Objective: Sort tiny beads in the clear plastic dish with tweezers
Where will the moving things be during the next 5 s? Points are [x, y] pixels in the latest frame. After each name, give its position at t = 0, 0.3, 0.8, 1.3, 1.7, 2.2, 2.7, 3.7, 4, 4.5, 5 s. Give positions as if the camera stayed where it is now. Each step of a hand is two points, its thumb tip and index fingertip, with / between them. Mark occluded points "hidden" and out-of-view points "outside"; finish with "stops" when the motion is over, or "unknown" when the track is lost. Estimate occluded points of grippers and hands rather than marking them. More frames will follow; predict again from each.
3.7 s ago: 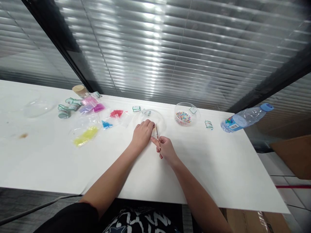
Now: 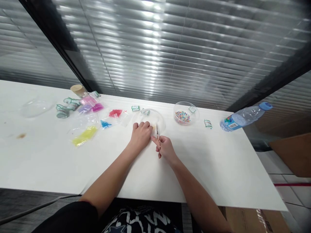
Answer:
left hand: [149, 133]/[149, 132] [149, 134]/[149, 134] [148, 133]/[148, 136] [149, 131]/[151, 130] [149, 125]/[152, 122] [150, 126]/[153, 121] [150, 126]/[152, 117] [149, 126]/[152, 118] stops

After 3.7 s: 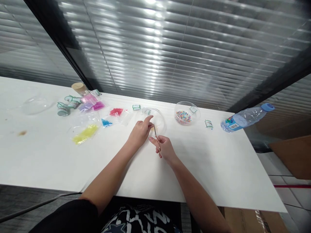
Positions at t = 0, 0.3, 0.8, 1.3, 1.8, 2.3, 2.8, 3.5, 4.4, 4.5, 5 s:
left hand: [149, 126]/[153, 118] [150, 125]/[153, 117] [150, 125]/[153, 117] [150, 126]/[153, 119] [150, 127]/[152, 126] [150, 132]/[150, 133] [150, 132]/[151, 135] [150, 131]/[152, 131] [150, 127]/[152, 128] stops

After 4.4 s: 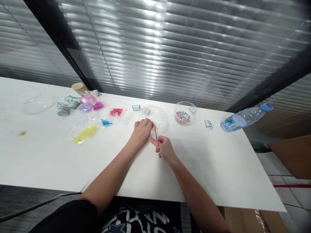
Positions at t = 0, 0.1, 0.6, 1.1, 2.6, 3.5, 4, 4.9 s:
left hand: [150, 127]/[152, 128] [150, 128]/[152, 128] [151, 126]/[152, 127] [151, 126]/[152, 127] [155, 131]/[155, 132] [153, 125]/[155, 122] [155, 126]/[156, 121] [154, 126]/[156, 119]

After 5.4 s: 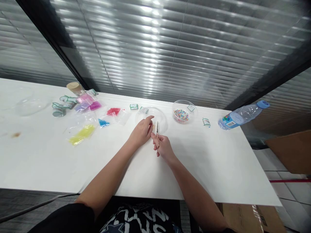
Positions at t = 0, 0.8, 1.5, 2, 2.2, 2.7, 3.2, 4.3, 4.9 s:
left hand: [151, 126]/[154, 118] [150, 131]/[152, 131] [153, 133]/[154, 129] [152, 124]/[154, 118] [152, 123]/[154, 117] [152, 123]/[154, 116] [151, 123]/[153, 114] [150, 124]/[152, 117] [149, 132]/[153, 126]

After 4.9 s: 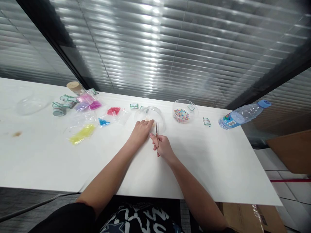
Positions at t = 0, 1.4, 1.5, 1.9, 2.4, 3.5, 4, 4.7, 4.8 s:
left hand: [149, 131]/[153, 125] [152, 133]/[155, 120] [152, 133]/[155, 120] [153, 131]/[156, 120] [154, 133]/[156, 126] [151, 123]/[151, 117] stops

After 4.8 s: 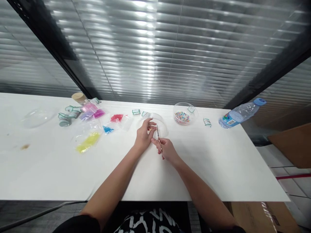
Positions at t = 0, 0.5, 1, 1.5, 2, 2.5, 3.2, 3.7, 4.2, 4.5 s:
left hand: [154, 128]/[153, 120] [154, 128]/[153, 120] [153, 128]/[152, 120] [153, 128]/[151, 120] [153, 128]/[150, 120] [150, 129]/[151, 123] [154, 133]/[155, 134] [153, 129]/[155, 129] [154, 127]/[154, 122] [155, 128]/[153, 121]

